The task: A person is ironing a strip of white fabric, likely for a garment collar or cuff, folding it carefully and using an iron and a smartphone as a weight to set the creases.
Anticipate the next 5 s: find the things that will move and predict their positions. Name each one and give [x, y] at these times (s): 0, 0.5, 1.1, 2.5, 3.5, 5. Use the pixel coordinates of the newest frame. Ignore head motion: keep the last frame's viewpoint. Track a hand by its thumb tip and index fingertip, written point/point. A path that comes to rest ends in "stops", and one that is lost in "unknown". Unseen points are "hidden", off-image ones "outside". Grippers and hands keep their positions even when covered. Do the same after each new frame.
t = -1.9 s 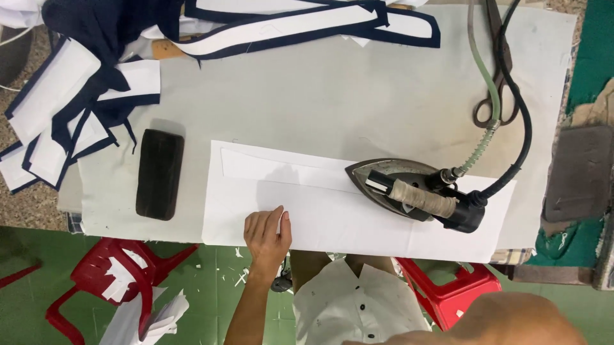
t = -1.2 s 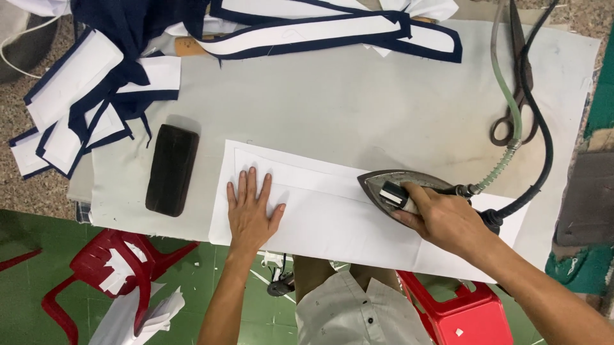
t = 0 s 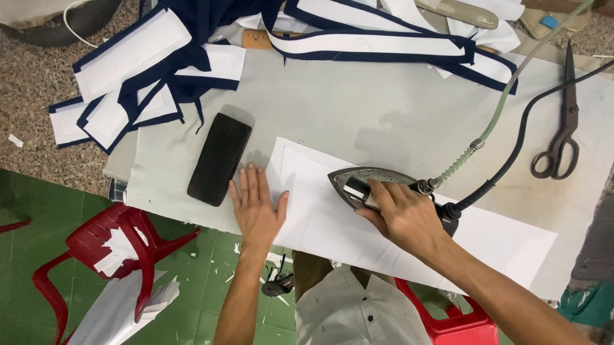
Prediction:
steam iron: [390, 197] [390, 201] [384, 196] [339, 183] [305, 172] [296, 172]
black smartphone: [220, 159] [220, 159] [220, 159] [413, 248] [390, 194] [386, 189]
left hand: [288, 191]/[262, 169] [303, 210]/[285, 187] [311, 204]/[295, 174] [420, 268]/[417, 239] [403, 211]/[409, 193] [399, 209]/[407, 185]
right hand: [364, 210]/[373, 186] [409, 234]/[397, 210] [367, 209]/[368, 184] [314, 182]/[323, 163] [276, 180]/[285, 158] [265, 181]/[280, 162]

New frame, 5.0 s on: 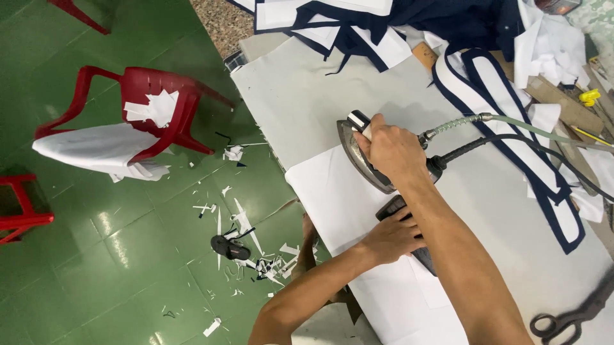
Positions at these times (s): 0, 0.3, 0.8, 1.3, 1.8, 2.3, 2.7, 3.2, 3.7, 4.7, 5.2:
steam iron: [382, 153] [381, 155] [382, 155] [381, 155] [381, 155] [391, 150] [388, 136] [410, 206] [459, 312] [455, 299] [422, 225]
black smartphone: [413, 233] [410, 231] [410, 231] [409, 231] [405, 234] [292, 129] [298, 97] [331, 133] [385, 202] [356, 138] [348, 104]
left hand: [412, 254]/[435, 241] [415, 257]/[432, 237] [417, 259]/[433, 235] [415, 259]/[432, 237] [406, 255]/[427, 243] [292, 149]/[295, 118] [296, 116]/[300, 84] [330, 152]/[347, 127] [370, 214]/[407, 206] [343, 157]/[376, 137] [336, 122]/[364, 98]
right hand: [357, 138]/[378, 137] [357, 138]/[378, 136] [354, 138]/[377, 136] [356, 137]/[378, 135] [355, 141]/[377, 140] [359, 137]/[377, 136] [357, 120]/[374, 123] [379, 191]/[396, 190] [432, 294]/[447, 291] [427, 281]/[444, 278] [390, 204]/[405, 208]

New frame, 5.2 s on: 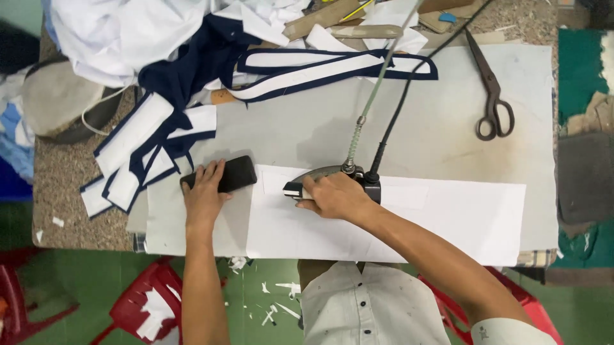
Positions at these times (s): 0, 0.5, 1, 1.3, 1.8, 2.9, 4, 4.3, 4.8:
steam iron: [334, 188] [332, 190] [328, 195] [326, 194] [339, 192] [399, 189] [432, 194] [336, 185] [258, 177]
black smartphone: [220, 177] [207, 164] [204, 165] [202, 173] [264, 197] [280, 187] [274, 185] [201, 167] [184, 165]
left hand: [229, 194]/[223, 162] [219, 176]/[198, 152] [219, 176]/[196, 154] [216, 185]/[191, 166] [279, 202]/[256, 186] [293, 201]/[284, 173] [281, 199]/[276, 165] [213, 180]/[197, 158] [201, 176]/[177, 155]
right hand: [301, 205]/[315, 191] [295, 201]/[310, 188] [294, 201]/[309, 185] [293, 201]/[305, 184] [312, 204]/[324, 193] [371, 204]/[381, 193] [402, 205]/[413, 195] [306, 197]/[317, 182] [233, 171]/[251, 157]

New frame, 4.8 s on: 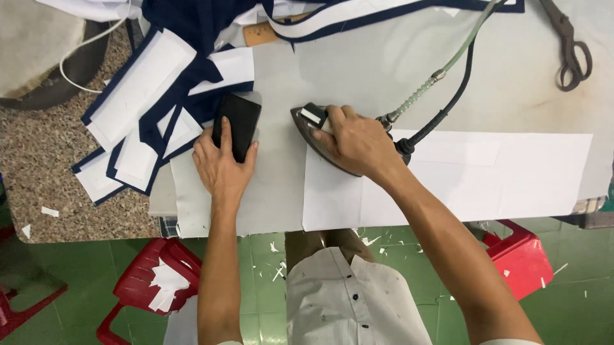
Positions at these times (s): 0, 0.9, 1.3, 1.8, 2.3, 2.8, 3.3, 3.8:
steam iron: [347, 142] [341, 160] [340, 156] [340, 159] [339, 157] [335, 146] [333, 141] [335, 110]
black smartphone: [234, 129] [233, 132] [234, 139] [238, 188] [268, 204] [404, 182] [417, 163] [396, 160]
left hand: [255, 142]/[226, 117] [258, 145]/[224, 118] [255, 152]/[226, 128] [259, 193]/[230, 172] [285, 218]/[265, 194] [426, 185]/[422, 166] [442, 165]/[436, 148] [414, 166]/[406, 144]
right hand: [317, 135]/[331, 116] [316, 148]/[340, 148] [315, 142]/[337, 143] [316, 145]/[337, 145] [305, 159]/[326, 144] [310, 169]/[318, 149] [313, 173]/[317, 154] [312, 138]/[317, 118]

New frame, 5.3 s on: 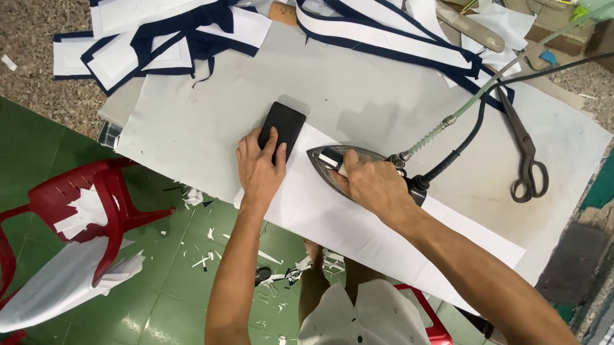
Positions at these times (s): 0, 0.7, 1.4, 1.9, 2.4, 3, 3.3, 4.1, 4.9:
steam iron: [365, 176] [396, 200] [422, 215] [422, 216] [422, 216] [414, 215] [419, 217] [452, 225] [453, 225]
black smartphone: [278, 136] [281, 148] [285, 142] [308, 143] [309, 142] [297, 142] [297, 142] [311, 151] [219, 122]
large tailor's scissors: [524, 148] [524, 148] [524, 148] [524, 148] [543, 139] [541, 147] stops
left hand: [283, 144]/[276, 129] [277, 142]/[277, 130] [297, 152]/[279, 128] [300, 162]/[311, 123] [301, 162]/[310, 124] [293, 162]/[304, 123] [294, 161]/[306, 123] [304, 169]/[318, 132] [232, 131]/[204, 110]
right hand: [336, 176]/[354, 167] [374, 197]/[388, 191] [400, 212]/[417, 208] [529, 191]/[529, 181] [547, 147]/[569, 136] [404, 221]/[409, 198] [398, 216]/[405, 194] [433, 227]/[449, 219] [432, 227]/[451, 217]

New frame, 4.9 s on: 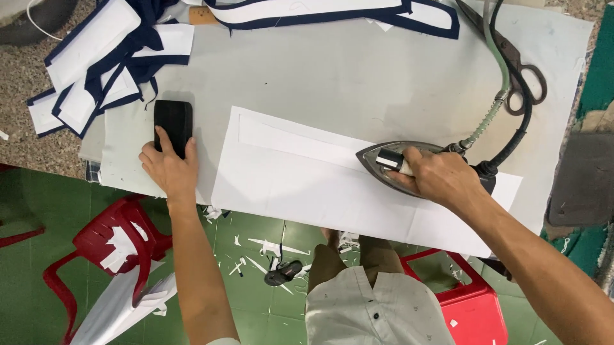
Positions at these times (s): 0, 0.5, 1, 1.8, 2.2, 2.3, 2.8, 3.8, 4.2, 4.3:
steam iron: [422, 170] [424, 173] [361, 164] [484, 204] [574, 197] [567, 188] [448, 106] [436, 103] stops
black smartphone: [173, 134] [175, 137] [174, 136] [366, 170] [389, 110] [354, 88] [305, 69] [293, 63] stops
left hand: [191, 139]/[159, 127] [192, 141]/[160, 131] [197, 144]/[161, 131] [361, 187]/[376, 161] [381, 133]/[390, 102] [356, 111]/[353, 77] [311, 90]/[302, 57] outside outside outside
right hand: [394, 177]/[414, 162] [395, 179]/[409, 163] [327, 172]/[344, 159] [462, 190]/[479, 187] [567, 182]/[584, 178] [563, 175]/[581, 170] [429, 88]/[444, 79] [414, 86]/[432, 75] stops

